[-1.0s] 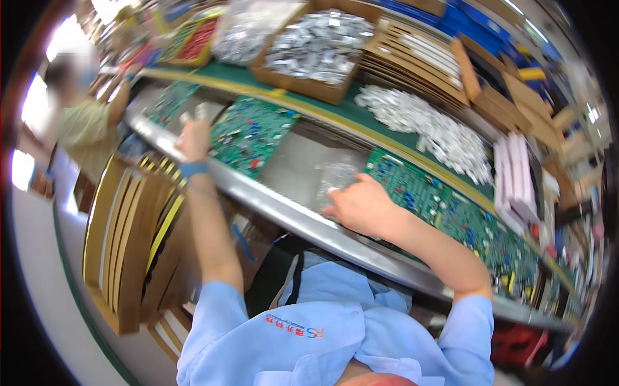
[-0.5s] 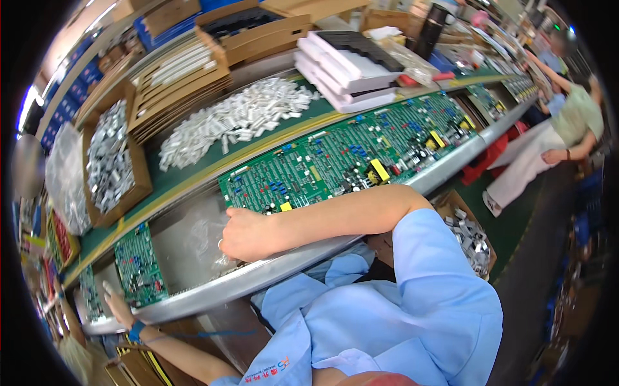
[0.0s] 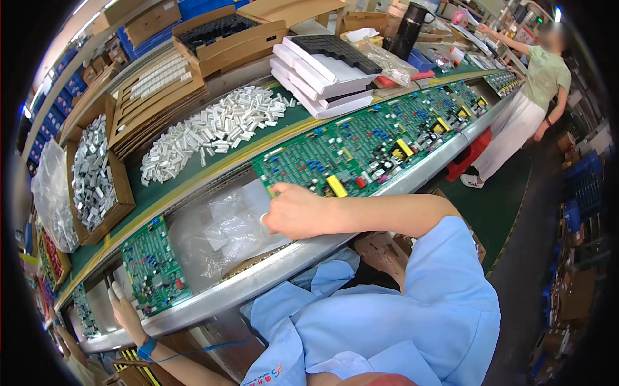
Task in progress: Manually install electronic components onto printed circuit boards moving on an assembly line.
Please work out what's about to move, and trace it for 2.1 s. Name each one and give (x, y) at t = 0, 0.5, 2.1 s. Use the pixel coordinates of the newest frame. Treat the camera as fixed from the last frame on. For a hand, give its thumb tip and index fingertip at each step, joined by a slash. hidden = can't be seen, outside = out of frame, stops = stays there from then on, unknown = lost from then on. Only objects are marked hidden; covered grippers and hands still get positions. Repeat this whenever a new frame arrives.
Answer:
green circuit board: (153, 267) (222, 227) (233, 223)
green circuit board with yellow transformer: (305, 171) (341, 156) (356, 154)
green circuit board with yellow transformer: (373, 141) (390, 135) (412, 124)
left hand: (114, 282)/(105, 283) (184, 248)/(164, 246) (156, 229)/(168, 231)
right hand: (278, 232)/(284, 225) (320, 197)/(321, 192) (123, 378)/outside

